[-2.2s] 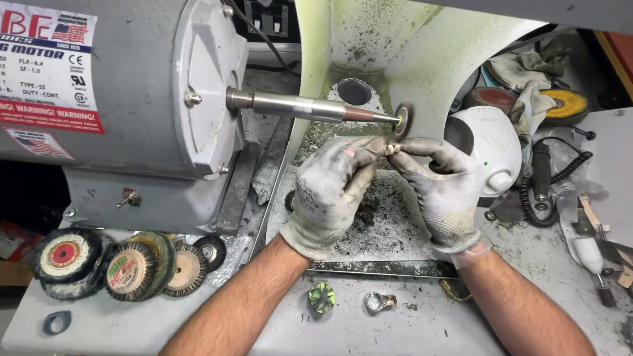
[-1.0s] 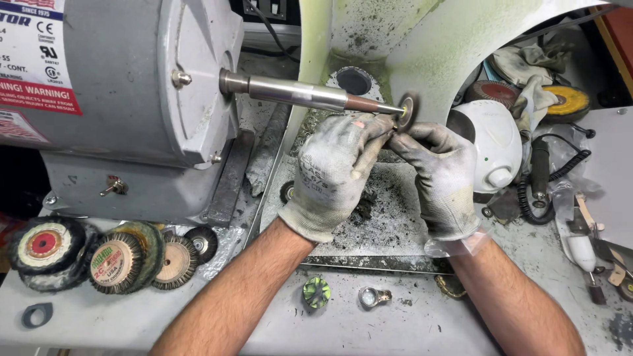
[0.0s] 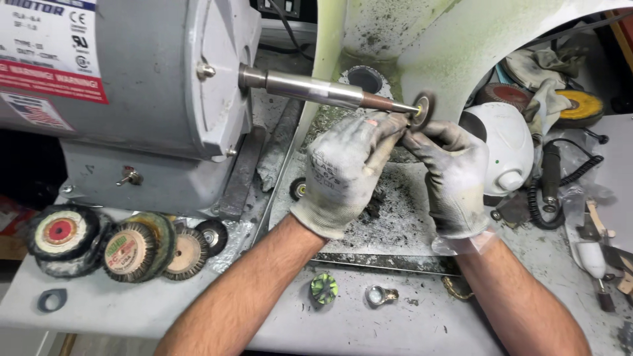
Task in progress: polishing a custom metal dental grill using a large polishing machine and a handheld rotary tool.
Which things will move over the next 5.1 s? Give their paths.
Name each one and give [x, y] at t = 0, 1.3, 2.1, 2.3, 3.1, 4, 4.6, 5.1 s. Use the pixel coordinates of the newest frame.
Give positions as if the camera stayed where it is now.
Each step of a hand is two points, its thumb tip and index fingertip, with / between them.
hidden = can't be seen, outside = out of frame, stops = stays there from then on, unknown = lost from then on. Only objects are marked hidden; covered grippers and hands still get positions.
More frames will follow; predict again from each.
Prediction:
right hand: [401, 134]/[409, 131] [406, 133]/[414, 121] [406, 127]/[415, 121] [408, 131]/[416, 123] [402, 128]/[411, 124] [404, 125]/[410, 118] [412, 126]/[419, 120] [396, 122]/[404, 121]

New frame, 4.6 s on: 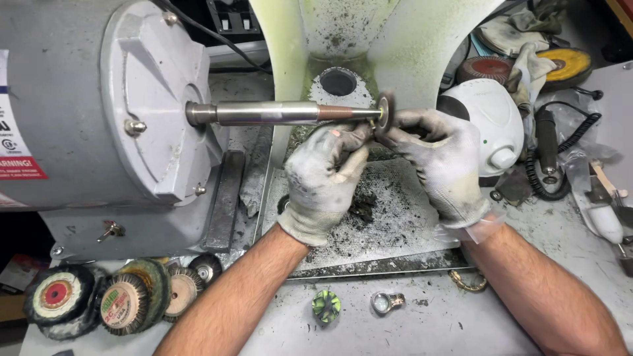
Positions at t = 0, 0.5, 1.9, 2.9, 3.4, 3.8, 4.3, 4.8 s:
left hand: [365, 143]/[362, 140] [355, 139]/[354, 140] [363, 152]/[351, 152] [360, 144]/[353, 135] [347, 135]/[357, 120] [357, 131]/[362, 117] [362, 131]/[366, 118] [367, 135]/[363, 117]
right hand: [382, 127]/[388, 119] [364, 127]/[371, 124] [365, 144]/[375, 135] [374, 148]/[380, 132] [380, 134]/[382, 125] [385, 125]/[377, 122] [393, 127]/[386, 122] [393, 132]/[387, 126]

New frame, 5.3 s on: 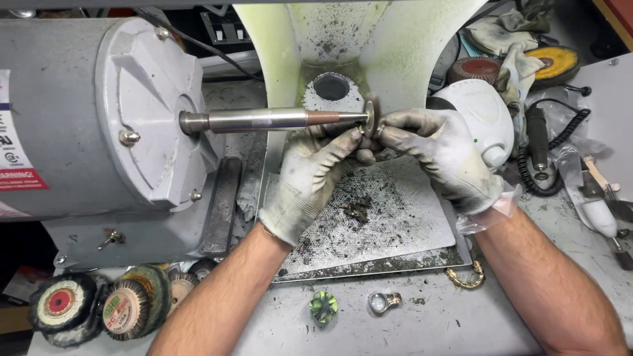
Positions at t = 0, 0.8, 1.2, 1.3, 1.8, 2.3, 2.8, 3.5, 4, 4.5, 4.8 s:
shiny metal dental grill: [372, 132] [384, 148] [382, 160] [379, 157] [358, 134] [357, 130] [366, 133] [372, 140] [363, 138] stops
left hand: [341, 131]/[350, 116] [368, 156]/[366, 144] [376, 165]/[369, 148] [375, 164]/[368, 147] [340, 138]/[352, 127] [347, 132]/[351, 122] [353, 134]/[359, 123] [349, 146]/[356, 130] [356, 142]/[354, 124] [359, 147]/[362, 130] [344, 134]/[361, 126]
right hand: [368, 136]/[368, 129] [387, 153]/[386, 139] [386, 167]/[384, 149] [383, 166]/[381, 149] [371, 143]/[373, 131] [370, 136]/[369, 124] [380, 139]/[371, 126] [364, 152]/[366, 134] [361, 149]/[362, 139] [362, 144]/[361, 131] [362, 145]/[361, 129]

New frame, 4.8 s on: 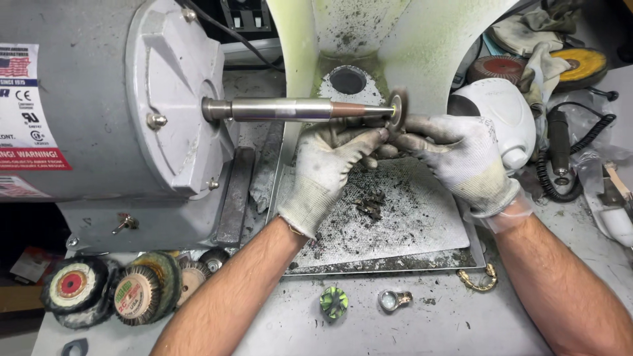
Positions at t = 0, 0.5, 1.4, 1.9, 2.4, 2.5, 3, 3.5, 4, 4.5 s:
shiny metal dental grill: [390, 127] [397, 126] [386, 144] [383, 151] [401, 144] [399, 143] [406, 122] [399, 126] [403, 124] [404, 121]
left hand: [369, 124]/[385, 117] [365, 119]/[384, 113] [383, 147]/[378, 127] [385, 153]/[380, 139] [383, 150]/[382, 138] [382, 147]/[380, 137] [387, 133]/[384, 120] [379, 124]/[369, 124] [381, 124]/[371, 121] [379, 121]/[376, 116]
right hand: [386, 136]/[386, 120] [391, 139]/[391, 124] [391, 157]/[376, 141] [405, 165]/[396, 140] [396, 146]/[398, 129] [398, 146]/[400, 129] [402, 123]/[411, 110] [396, 121]/[411, 113] [400, 122]/[423, 117] [401, 124]/[427, 115]

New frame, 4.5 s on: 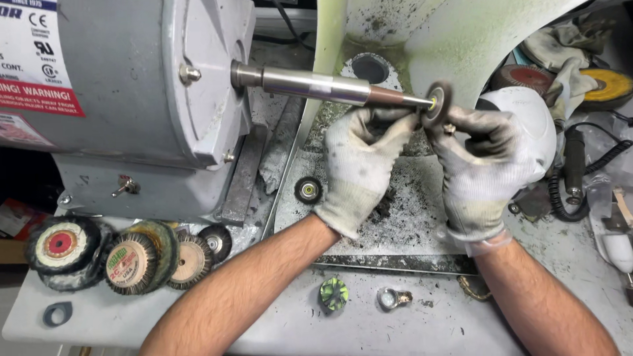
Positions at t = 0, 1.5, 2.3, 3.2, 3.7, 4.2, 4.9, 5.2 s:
shiny metal dental grill: [440, 125] [439, 124] [442, 127] [443, 133] [427, 139] [433, 131] [425, 127] [425, 125]
left hand: [415, 122]/[413, 116] [415, 128]/[407, 128] [416, 126]/[406, 126] [417, 130]/[410, 126] [403, 142]/[401, 141] [411, 133]/[401, 133] [415, 127]/[402, 123] [417, 126]/[407, 121]
right hand: [434, 128]/[466, 122] [440, 127]/[456, 114] [447, 128]/[458, 121] [443, 132]/[462, 128] [431, 145]/[449, 133] [433, 125]/[455, 123] [433, 134]/[455, 131] [429, 130]/[456, 130]

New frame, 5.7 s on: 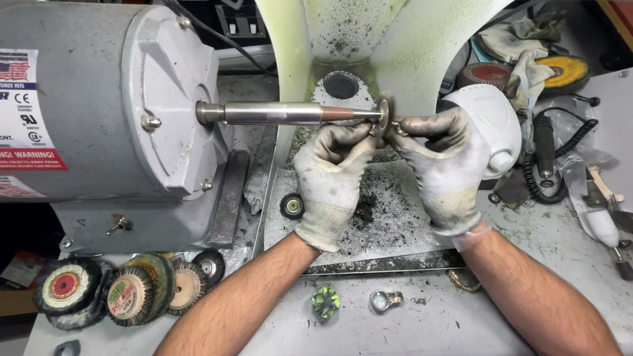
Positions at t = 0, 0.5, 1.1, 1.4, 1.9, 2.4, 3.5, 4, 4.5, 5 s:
left hand: [372, 133]/[362, 131] [367, 133]/[358, 136] [372, 137]/[366, 139] stops
right hand: [393, 131]/[416, 125] [387, 132]/[411, 125] [390, 134]/[412, 124] [390, 133]/[413, 122] [386, 134]/[405, 120] [387, 132]/[402, 119] [387, 131]/[405, 120] [383, 134]/[403, 121] [394, 129]/[412, 118] [392, 133]/[409, 119]

